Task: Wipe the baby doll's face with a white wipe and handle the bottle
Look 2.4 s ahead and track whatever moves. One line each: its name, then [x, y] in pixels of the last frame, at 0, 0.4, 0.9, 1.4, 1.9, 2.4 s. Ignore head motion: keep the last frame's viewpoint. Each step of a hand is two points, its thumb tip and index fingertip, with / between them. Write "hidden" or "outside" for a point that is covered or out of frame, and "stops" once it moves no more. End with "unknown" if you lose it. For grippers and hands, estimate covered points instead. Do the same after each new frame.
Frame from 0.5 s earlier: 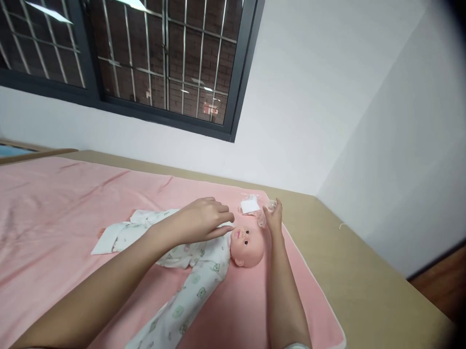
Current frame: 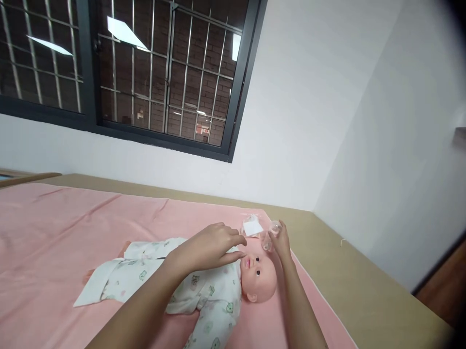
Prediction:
pink baby bottle: [270, 238] [272, 238] [273, 239] [273, 239] [275, 231] [239, 228]
clear bottle cap: [275, 227] [278, 228] [278, 229] [278, 229] [282, 221] [249, 215]
left hand: [242, 254]/[243, 251] [223, 254]/[235, 241] [225, 266]/[236, 247] [217, 261]/[230, 245] [235, 248]/[243, 237] [241, 235]/[243, 210]
right hand: [271, 231]/[279, 221] [271, 232]/[282, 223] [271, 232]/[282, 224] [271, 232]/[281, 224] [274, 225]/[284, 217] [238, 227]/[250, 206]

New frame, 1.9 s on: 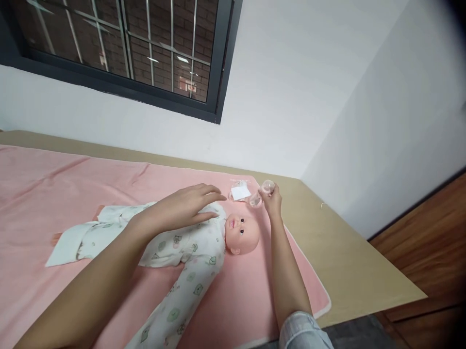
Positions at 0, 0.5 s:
pink baby bottle: [261, 196] [220, 192]
clear bottle cap: [268, 186] [232, 179]
left hand: [215, 212]/[225, 201] [222, 199]/[226, 173]
right hand: [260, 190]/[270, 183] [218, 190]/[233, 169]

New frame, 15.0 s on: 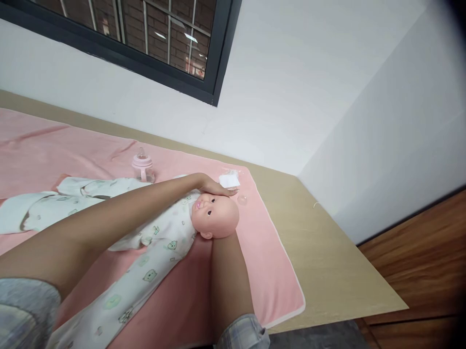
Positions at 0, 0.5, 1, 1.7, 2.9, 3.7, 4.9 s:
white wipe: [229, 180] [229, 180] [229, 180] [219, 181] [185, 172] [175, 179] [190, 216]
left hand: [234, 189]/[232, 186] [243, 197]/[240, 201] [243, 195]/[231, 203] [221, 175]/[215, 184] [194, 182]/[197, 178] [187, 181]/[186, 179] [201, 211]/[205, 212]

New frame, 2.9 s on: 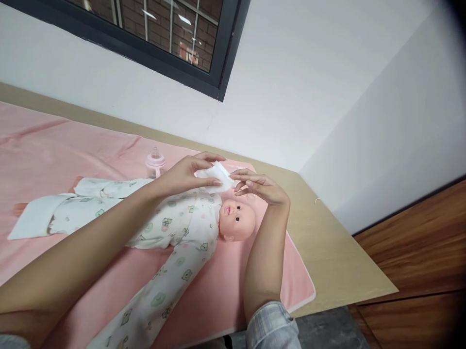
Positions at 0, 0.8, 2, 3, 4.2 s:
white wipe: [217, 176] [211, 184] [215, 216] [220, 207] [221, 213]
left hand: [224, 185]/[223, 181] [219, 185]/[217, 183] [224, 211]/[227, 212] [223, 205]/[227, 206] [231, 206]/[233, 207]
right hand: [247, 185]/[233, 182] [228, 194]/[213, 192] [235, 191]/[229, 188] stops

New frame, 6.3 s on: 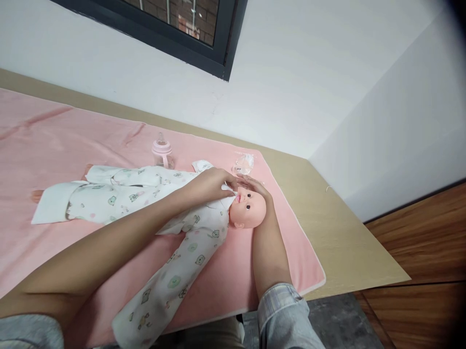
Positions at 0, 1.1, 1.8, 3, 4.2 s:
left hand: [231, 193]/[235, 195] [239, 194]/[243, 196] [235, 189]/[239, 189] [234, 193]/[238, 194] [240, 190]/[244, 192]

